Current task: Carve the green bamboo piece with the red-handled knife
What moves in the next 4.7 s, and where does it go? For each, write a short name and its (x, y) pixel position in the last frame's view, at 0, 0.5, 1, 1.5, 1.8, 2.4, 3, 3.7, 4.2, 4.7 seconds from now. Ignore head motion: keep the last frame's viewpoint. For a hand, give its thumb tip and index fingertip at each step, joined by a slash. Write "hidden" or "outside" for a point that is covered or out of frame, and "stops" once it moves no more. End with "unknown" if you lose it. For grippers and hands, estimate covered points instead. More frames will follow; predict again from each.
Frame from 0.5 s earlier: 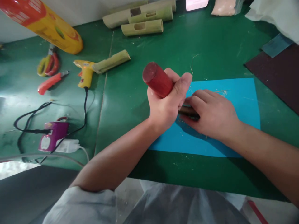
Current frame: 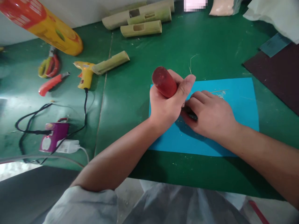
red-handled carving knife: (168, 87) (151, 79) (154, 84) (168, 100) (152, 82) (157, 86) (147, 76) (149, 81) (154, 82) (151, 78)
left hand: (198, 70)/(179, 92) (168, 47)/(165, 94) (165, 61)/(168, 89) (195, 79)/(182, 96) (171, 53)/(166, 95) (172, 68)/(172, 92) (149, 43)/(160, 89) (164, 51)/(163, 96) (168, 62)/(169, 90) (171, 46)/(164, 94)

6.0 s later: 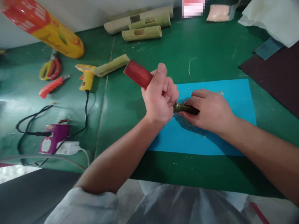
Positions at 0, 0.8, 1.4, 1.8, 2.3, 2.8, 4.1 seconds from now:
red-handled carving knife: (147, 80) (150, 80) (160, 82) (153, 83) (156, 79) (155, 82) (158, 81)
left hand: (159, 48)/(161, 93) (168, 48)/(164, 94) (188, 68)/(171, 95) (177, 59)/(170, 90) (181, 60)/(168, 95) (173, 55)/(168, 91) (180, 64)/(171, 88)

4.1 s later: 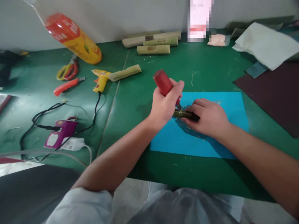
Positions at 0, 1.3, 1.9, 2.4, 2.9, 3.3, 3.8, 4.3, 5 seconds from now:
red-handled carving knife: (167, 88) (162, 98) (160, 103) (159, 105) (160, 105) (165, 106) (164, 103) (167, 104) (168, 106)
thin dark green bamboo piece: (185, 114) (189, 117) (189, 117) (189, 117) (191, 120) (191, 113) stops
left hand: (185, 76)/(177, 94) (178, 90)/(175, 86) (175, 96)/(178, 94) (172, 98)/(178, 103) (175, 96)/(179, 103) (187, 100)/(183, 102) (187, 96)/(179, 104) (190, 97)/(186, 103) (186, 99)/(185, 106)
right hand: (183, 117)/(187, 115) (194, 102)/(192, 92) (198, 96)/(192, 92) (195, 101)/(190, 96) (195, 125)/(200, 122) (190, 116)/(199, 115) (188, 114)/(192, 113) (187, 113)/(191, 112) (187, 113)/(190, 112)

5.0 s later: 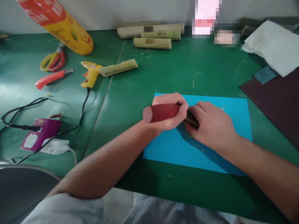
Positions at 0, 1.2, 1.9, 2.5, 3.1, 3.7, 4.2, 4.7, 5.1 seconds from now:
red-handled carving knife: (166, 112) (166, 101) (156, 94) (164, 98) (169, 101) (161, 99) (161, 96) (160, 92) (162, 94)
thin dark green bamboo piece: (189, 118) (184, 120) (182, 118) (184, 118) (185, 117) (180, 118) (182, 116) stops
left hand: (187, 105)/(185, 112) (191, 93)/(178, 105) (180, 84)/(170, 104) (193, 94)/(180, 105) (192, 98)/(182, 105) (185, 94)/(173, 105) (185, 91)/(178, 103) (185, 93)/(171, 108) (184, 88)/(179, 101)
right hand: (187, 118)/(190, 117) (181, 118)/(184, 121) (180, 120)/(183, 122) (183, 121)/(185, 121) (183, 119)/(184, 120) (180, 120)/(181, 120) (182, 118)/(183, 118) stops

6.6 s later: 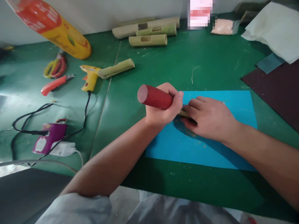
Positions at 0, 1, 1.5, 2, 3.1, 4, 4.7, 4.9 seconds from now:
red-handled carving knife: (160, 100) (160, 102) (158, 96) (155, 90) (156, 92) (156, 94) (149, 92) (160, 95)
left hand: (184, 92)/(178, 103) (186, 92)/(176, 104) (182, 85)/(177, 101) (180, 81)/(169, 104) (183, 79)/(176, 97) (182, 83)/(176, 101) (179, 83)/(172, 104) (187, 86)/(178, 100)

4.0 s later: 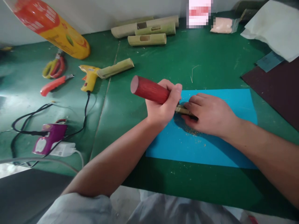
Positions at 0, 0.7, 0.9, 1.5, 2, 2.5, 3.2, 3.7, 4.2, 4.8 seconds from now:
red-handled carving knife: (156, 93) (149, 91) (160, 94) (150, 87) (163, 95) (157, 93) (155, 91) (162, 94) (157, 95) (158, 99)
left hand: (182, 81)/(176, 100) (179, 82)/(172, 103) (187, 84)/(178, 99) (177, 78)/(172, 101) (189, 88)/(179, 101) (182, 83)/(177, 98) (182, 80)/(176, 98) (190, 85)/(176, 102) (183, 84)/(177, 99) (183, 91)/(177, 103)

